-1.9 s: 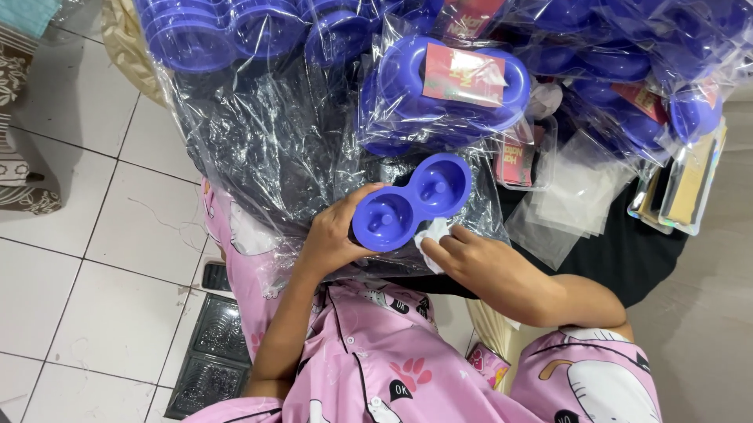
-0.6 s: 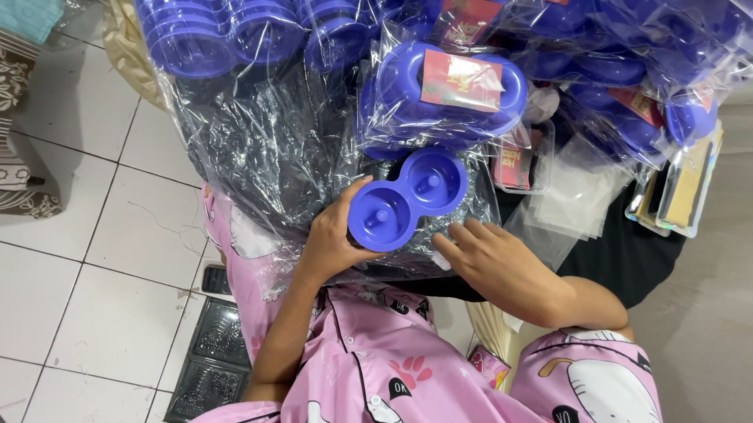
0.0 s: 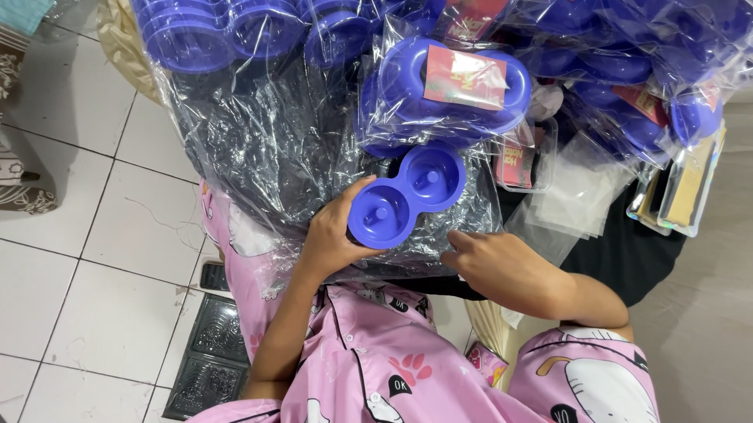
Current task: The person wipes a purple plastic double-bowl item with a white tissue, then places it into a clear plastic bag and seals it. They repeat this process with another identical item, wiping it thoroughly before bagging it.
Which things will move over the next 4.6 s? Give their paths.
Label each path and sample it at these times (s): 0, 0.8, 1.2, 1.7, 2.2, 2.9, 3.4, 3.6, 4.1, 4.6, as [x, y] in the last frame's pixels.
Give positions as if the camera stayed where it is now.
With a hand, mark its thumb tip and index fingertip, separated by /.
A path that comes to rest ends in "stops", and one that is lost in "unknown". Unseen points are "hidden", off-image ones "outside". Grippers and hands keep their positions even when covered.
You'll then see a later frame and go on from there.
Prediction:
white tissue: [456, 270] hidden hidden [475, 205] [462, 200] [474, 184] [458, 182] [458, 181] [455, 179] [421, 234]
left hand: [394, 247]/[369, 180] [393, 254]/[370, 185] [394, 252]/[372, 190] [377, 237]/[364, 223] [369, 223]/[354, 237] [352, 215]/[345, 238] [352, 208]/[346, 234] stops
right hand: [475, 261]/[457, 262] [432, 214]/[434, 222] [473, 198]/[485, 203] [491, 209]/[457, 190] [463, 216]/[425, 199] [488, 178]/[472, 171] [450, 187]/[454, 180] [480, 237]/[485, 239] [446, 182]/[451, 172] [412, 232]/[414, 226]

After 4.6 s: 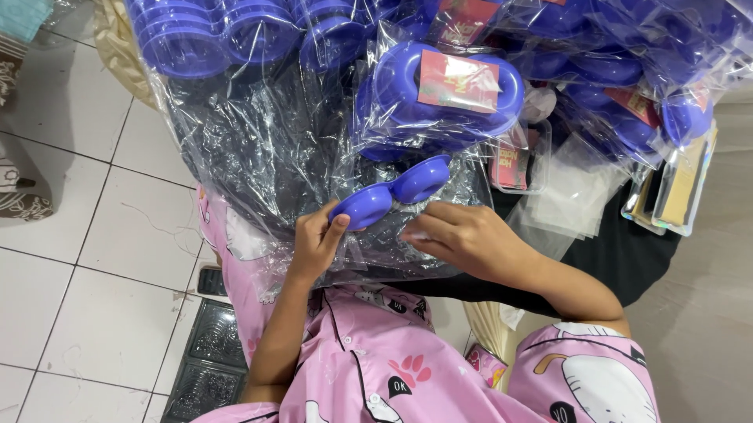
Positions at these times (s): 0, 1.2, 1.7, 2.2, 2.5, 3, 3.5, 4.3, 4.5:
purple plastic double-bowl mold: [392, 193] [394, 197] [379, 184] [368, 180] [369, 184] [371, 192] [374, 195] stops
white tissue: [416, 236] [401, 219] [398, 255] [412, 231] [422, 215] [464, 191] [490, 185] [473, 229] [444, 185]
left hand: [351, 212]/[345, 238] [352, 223]/[345, 243] [315, 207]/[336, 237] [294, 196]/[335, 216] [297, 197]/[335, 221] [299, 204]/[332, 233] [308, 203]/[326, 243] [311, 205]/[336, 240] [306, 210]/[327, 236]
right hand: [407, 234]/[410, 229] [395, 219]/[393, 217] [395, 254]/[401, 251] [390, 214]/[380, 204] [407, 210]/[413, 208] [433, 185]/[434, 168] [463, 159]/[468, 156] [492, 227]/[496, 235] [454, 206]/[436, 200]

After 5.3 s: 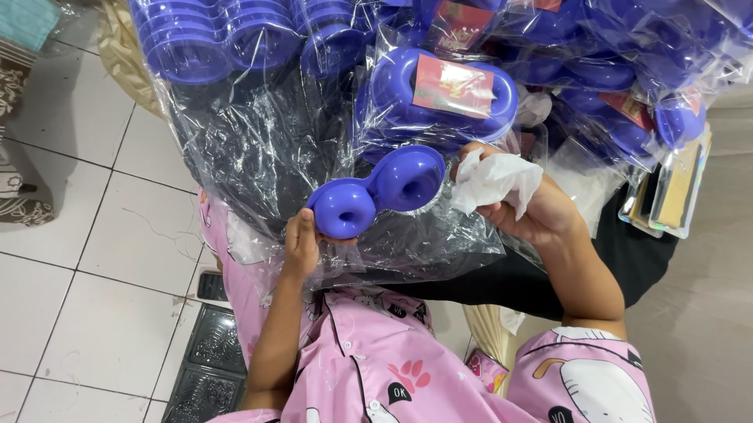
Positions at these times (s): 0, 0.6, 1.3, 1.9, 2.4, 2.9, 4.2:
purple plastic double-bowl mold: [375, 193] [377, 195] [384, 196] [402, 199] [398, 197] [389, 185] [380, 184]
white tissue: [494, 182] [497, 170] [418, 187] [358, 279] [389, 223] [368, 276] [377, 246]
left hand: [307, 204]/[333, 236] [311, 208]/[337, 235] [332, 221]/[350, 239] [347, 233]/[373, 220] [334, 233]/[360, 237] [327, 219]/[363, 210] [316, 208]/[350, 204]
right hand: [485, 165]/[463, 159] [499, 163]/[479, 164] [415, 200]/[412, 191] [370, 291]/[363, 290] [399, 241]/[383, 224] [372, 299]/[370, 280] [388, 241]/[382, 237]

